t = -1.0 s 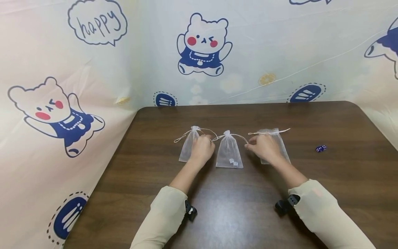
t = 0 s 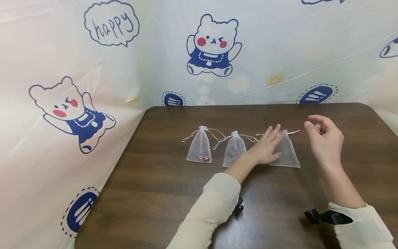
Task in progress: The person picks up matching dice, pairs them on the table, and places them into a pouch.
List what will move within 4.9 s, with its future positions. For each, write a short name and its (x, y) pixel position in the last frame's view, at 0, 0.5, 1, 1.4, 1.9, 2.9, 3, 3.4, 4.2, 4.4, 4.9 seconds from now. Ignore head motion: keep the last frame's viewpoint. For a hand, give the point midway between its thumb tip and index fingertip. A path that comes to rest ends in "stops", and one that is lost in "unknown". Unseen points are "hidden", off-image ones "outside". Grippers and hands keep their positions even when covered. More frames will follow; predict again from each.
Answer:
blue die with white pips: (329, 152) (329, 152) (329, 152) (329, 152) (329, 148) (311, 143) (305, 147) (282, 170) (280, 181) stops
left hand: (278, 142) (280, 159) (281, 161) unknown
right hand: (303, 120) (318, 124) (331, 142) (327, 150) (325, 148) (307, 145) (301, 148) (276, 170) (274, 183) (274, 179) (300, 154)

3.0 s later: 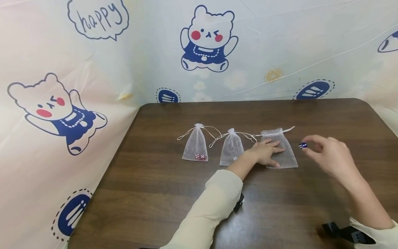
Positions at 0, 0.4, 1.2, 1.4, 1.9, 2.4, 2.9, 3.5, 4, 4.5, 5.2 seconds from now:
blue die with white pips: (303, 145) (279, 168) (277, 179) stops
blue die with white pips: (331, 147) (331, 147) (331, 147) (331, 147) (331, 147) (331, 147) (331, 147) (331, 146) (332, 145) (332, 144) (309, 154)
right hand: (299, 147) (274, 168) (271, 181) (272, 178) (298, 152) (324, 146) (330, 148) (326, 148) (327, 147) (327, 145) (304, 156)

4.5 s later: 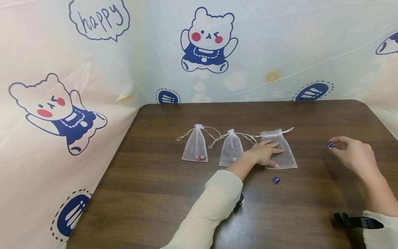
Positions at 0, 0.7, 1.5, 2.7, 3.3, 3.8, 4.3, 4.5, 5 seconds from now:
sheer white drawstring pouch: (278, 149) (278, 149) (278, 149) (278, 149) (278, 148) (283, 141) (288, 145) (290, 149) (291, 154)
blue die with white pips: (331, 145) (308, 154) (288, 173) (282, 178) stops
right hand: (326, 146) (303, 156) (281, 174) (285, 175) (288, 172) (288, 163) (295, 150) (295, 145) (284, 148)

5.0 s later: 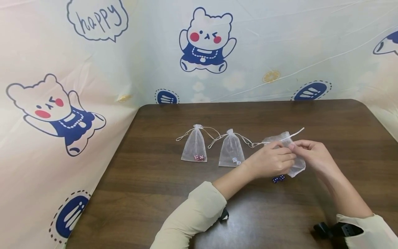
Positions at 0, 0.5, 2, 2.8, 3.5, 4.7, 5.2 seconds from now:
sheer white drawstring pouch: (290, 154) (292, 154) (283, 156) (262, 147) (262, 147) (260, 149) (260, 150)
blue die with white pips: (282, 178) (282, 178) (282, 178) (282, 178) (282, 178) (305, 140) (314, 129)
left hand: (289, 163) (287, 160) (269, 143) (262, 134) (262, 134) (262, 137) (263, 138)
right hand: (283, 147) (291, 140) (288, 146) (276, 168) (277, 178) (302, 143) (312, 131)

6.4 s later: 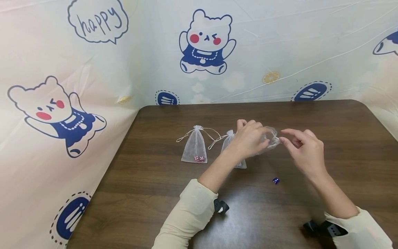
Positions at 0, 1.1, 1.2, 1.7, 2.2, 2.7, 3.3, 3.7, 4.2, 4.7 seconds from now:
blue die with white pips: (275, 181) (275, 181) (275, 181) (276, 181) (279, 171) (282, 161) (297, 144) (306, 138) (313, 132) (302, 129)
right hand: (277, 136) (271, 167) (271, 171) (270, 182) (274, 172) (277, 162) (293, 147) (303, 140) (310, 131) (298, 129)

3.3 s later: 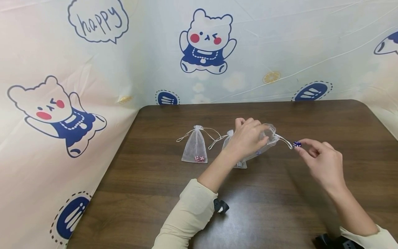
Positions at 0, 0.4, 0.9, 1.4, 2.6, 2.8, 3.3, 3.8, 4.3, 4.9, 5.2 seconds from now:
sheer white drawstring pouch: (263, 146) (263, 147) (264, 147) (265, 149) (267, 151) (266, 151) (266, 150) (267, 150) (270, 149) (276, 149) (275, 145)
blue die with white pips: (297, 145) (307, 138) (314, 132) (303, 129) (278, 140) (275, 143) (267, 153) (268, 153) (272, 155) (281, 160) (280, 156)
blue die with white pips: (259, 152) (258, 153) (259, 154) (261, 156) hidden hidden (263, 155) (264, 156) (268, 156) (276, 162) (275, 158)
left hand: (263, 133) (264, 134) (265, 135) (267, 137) (271, 138) (270, 138) (269, 136) (270, 136) (275, 142) (269, 131) (264, 131)
right hand: (293, 147) (304, 140) (311, 131) (299, 129) (278, 136) (280, 135) (287, 133) (286, 143) (292, 143) (300, 141) (302, 139)

